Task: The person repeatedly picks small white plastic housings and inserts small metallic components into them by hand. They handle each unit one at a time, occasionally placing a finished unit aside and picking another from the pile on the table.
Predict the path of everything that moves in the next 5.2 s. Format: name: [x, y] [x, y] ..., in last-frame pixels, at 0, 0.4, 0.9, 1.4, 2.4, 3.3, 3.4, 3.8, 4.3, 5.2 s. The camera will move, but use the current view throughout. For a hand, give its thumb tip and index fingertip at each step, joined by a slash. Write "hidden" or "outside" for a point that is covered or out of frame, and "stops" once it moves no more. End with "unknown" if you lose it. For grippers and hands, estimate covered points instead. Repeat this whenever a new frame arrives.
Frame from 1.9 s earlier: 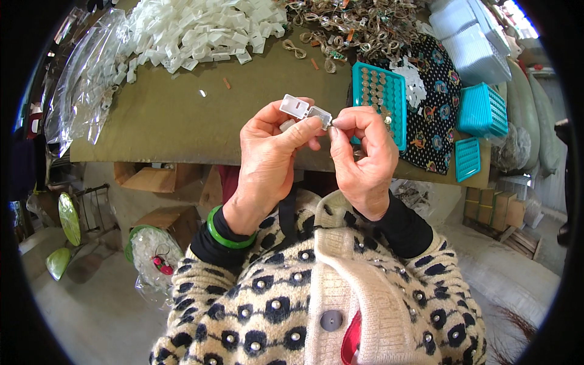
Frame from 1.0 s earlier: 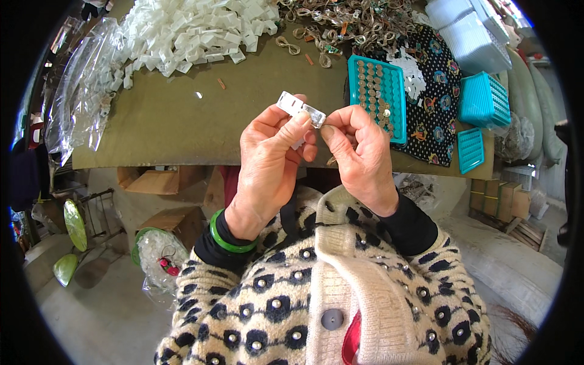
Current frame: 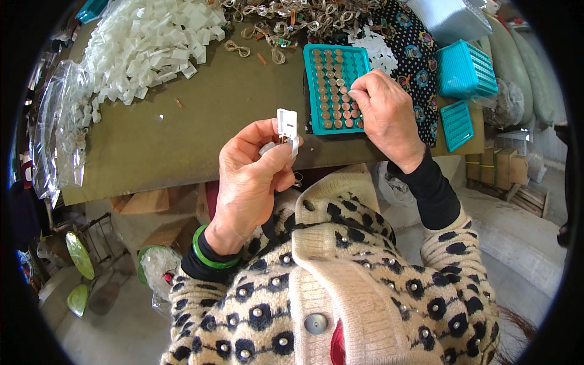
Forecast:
white hinged plastic housing: [288, 130] [295, 134] [302, 127] [306, 117] [311, 113] [310, 115] [313, 116] [310, 114] [312, 117] [302, 120]
small white plastic housing unit: [267, 149] [275, 149] [273, 148] [276, 147] [283, 144] [290, 160] [292, 161] [292, 159] [286, 153] [273, 141]
LED wire bundle with circuit board: hidden hidden hidden hidden hidden [321, 164] [323, 164] [317, 158] [309, 173] [299, 165]
silver button cell battery: hidden hidden [354, 105] [344, 111] [310, 127] [315, 127] [317, 127] [314, 128] hidden hidden
silver button cell battery: hidden hidden hidden hidden hidden [360, 122] [360, 122] [324, 124] [314, 134] [305, 138]
left hand: [287, 147]/[290, 130] [296, 150]/[294, 135] [299, 143]/[301, 123] [306, 141]/[302, 115] [308, 134]/[310, 117] [298, 129]/[309, 110] [300, 129]/[310, 108] [298, 132]/[304, 107] [298, 138]/[305, 118] [288, 138]/[289, 122]
right hand: [353, 93]/[358, 91] [357, 99]/[358, 96] [362, 111]/[360, 102] [353, 113]/[356, 109] [318, 127]/[320, 118] [369, 121]/[369, 114] [367, 120]/[368, 116] [328, 126]/[331, 116] [321, 133]/[325, 128] [309, 108]/[298, 89]

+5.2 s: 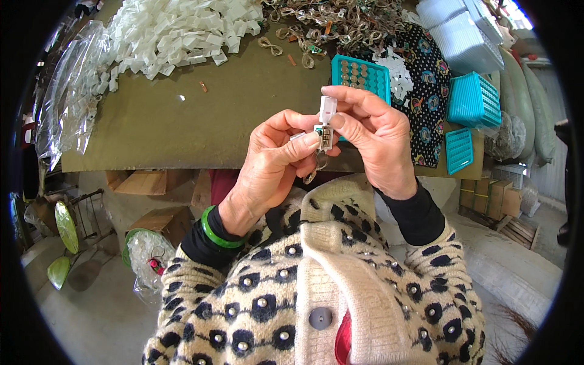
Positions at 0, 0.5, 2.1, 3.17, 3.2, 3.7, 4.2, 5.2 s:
white hinged plastic housing: [327, 123] [333, 133] [324, 145] [320, 139] [320, 140] [327, 138] [321, 138] [265, 139]
thin white plastic pull tab: hidden hidden hidden [401, 103] [399, 105] [341, 133] [333, 136] hidden
left hand: [312, 137]/[313, 123] [315, 144]/[319, 129] [310, 132]/[313, 140] [305, 136]/[315, 122] [304, 136]/[314, 121] [308, 132]/[322, 118] [305, 130]/[317, 119] [272, 116]/[274, 101]
right hand: [335, 113]/[327, 94] [341, 114]/[341, 106] [317, 146]/[323, 126] [405, 105]/[404, 103] [404, 107]/[403, 106] [342, 135]/[351, 131] [335, 137]/[339, 133] [276, 47]/[273, 40]

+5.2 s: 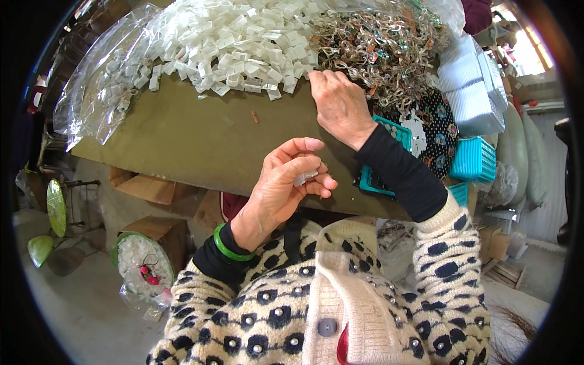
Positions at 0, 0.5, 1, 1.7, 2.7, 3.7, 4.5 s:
white hinged plastic housing: [306, 177] [300, 172] [309, 179] [324, 191] hidden hidden hidden
white hinged plastic housing: hidden hidden hidden hidden [203, 73] [330, 136] [338, 141]
LED wire bundle with circuit board: hidden [321, 168] [333, 178] [351, 195] hidden hidden hidden
LED wire bundle with circuit board: hidden [338, 103] [342, 150] [348, 167] [333, 172] [339, 151] [344, 156]
left hand: [315, 158]/[319, 145] [311, 143]/[320, 137] [331, 145]/[332, 138] [338, 160]/[337, 171] [213, 70]/[203, 74] [324, 155]/[327, 134] [341, 162]/[333, 149]
right hand: [320, 92]/[318, 86] [371, 97]/[363, 94] [347, 158]/[352, 144] [353, 172]/[357, 170] [338, 178]/[338, 175] [347, 151]/[347, 149] [355, 166]/[357, 157]

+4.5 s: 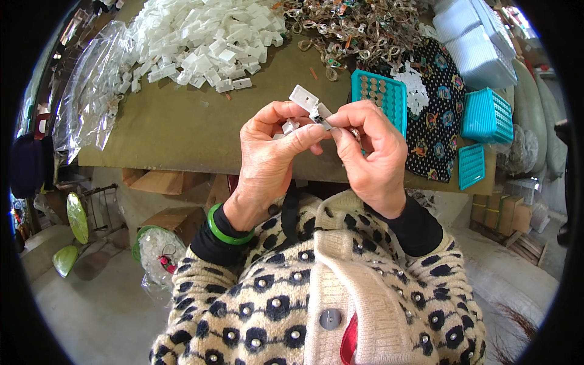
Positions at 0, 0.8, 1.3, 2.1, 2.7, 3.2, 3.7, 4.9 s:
white hinged plastic housing: [310, 104] [312, 105] [303, 109] [324, 131] [326, 135] [335, 123] [332, 123] [338, 120]
LED wire bundle with circuit board: [321, 120] [330, 128] [325, 130] [320, 172] [331, 164] [336, 162] [330, 164] [336, 160]
left hand: [317, 127]/[307, 114] [312, 119]/[304, 106] [305, 124]/[296, 101] [320, 142]/[322, 130] [323, 152]/[327, 135] [332, 139]/[333, 117] [329, 140]/[330, 119] [334, 137]/[334, 115]
right hand: [338, 131]/[336, 119] [337, 130]/[336, 125] [326, 135]/[324, 118] [379, 111]/[387, 112] [395, 93]/[395, 89] [389, 96]/[387, 88] [389, 96]/[388, 89] [386, 106]/[387, 102]

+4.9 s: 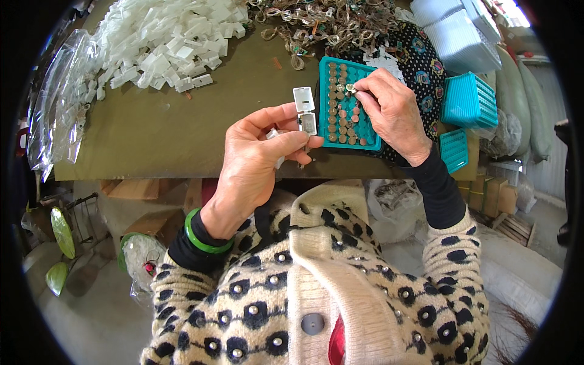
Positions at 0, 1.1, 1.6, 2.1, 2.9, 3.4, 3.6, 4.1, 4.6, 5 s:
white hinged plastic housing: [306, 111] [309, 114] [310, 115] [310, 113] [319, 118] [322, 125] [321, 127] [318, 131] [315, 140] [306, 147]
LED wire bundle with circuit board: [306, 155] hidden hidden [310, 159] [317, 161] [317, 142] [316, 145] [306, 167] [302, 169] [302, 177]
silver button cell battery: [353, 90] [313, 120] [309, 125] [313, 123] hidden hidden hidden [315, 137] hidden hidden
left hand: [302, 131]/[302, 107] [312, 134]/[307, 116] [311, 135]/[308, 116] [302, 125]/[306, 112] [306, 134]/[315, 118] [311, 148]/[312, 127] [309, 153]/[310, 133] [300, 134]/[304, 123] [295, 129]/[301, 126] [297, 135]/[298, 136]
right hand: [359, 93]/[361, 90] [327, 138]/[324, 122] [318, 132]/[318, 121] [361, 109]/[360, 101] [329, 131]/[334, 123] [329, 144]/[335, 127] [323, 137]/[319, 118] [329, 118]/[328, 105] [304, 148]/[307, 120] [303, 159]/[306, 131]

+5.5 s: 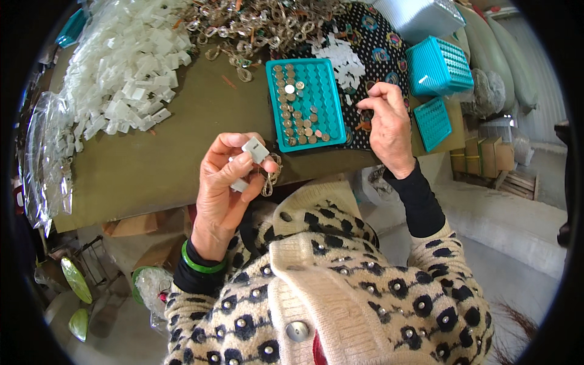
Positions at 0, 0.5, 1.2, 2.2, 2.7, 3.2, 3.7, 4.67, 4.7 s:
white hinged plastic housing: [255, 151] [261, 149] [267, 161] [269, 159] [243, 170] hidden hidden hidden hidden
LED wire bundle with circuit board: [271, 175] [273, 179] [278, 187] [280, 183] hidden hidden hidden hidden hidden
thin white plastic pull tab: [360, 111] [359, 111] [280, 154] [278, 155] hidden hidden hidden hidden hidden
white hinged plastic housing: [155, 120] [155, 120] [155, 120] [155, 120] [155, 120] [155, 120] [155, 120] [169, 121] [171, 124]
left hand: [242, 157]/[241, 142] [246, 152]/[250, 137] [251, 161]/[258, 144] [252, 148]/[258, 138] [264, 158]/[264, 153] [36, 141]/[29, 149] [91, 153]/[87, 145] [166, 129]/[158, 123] [167, 129]/[160, 123]
right hand: [376, 114]/[364, 105] [363, 113]/[364, 108] [280, 154]/[288, 148] [283, 156]/[284, 152] [286, 156]/[279, 158] [302, 162]/[302, 159] [282, 170]/[282, 168] [242, 61]/[242, 58] [241, 56]/[240, 52]

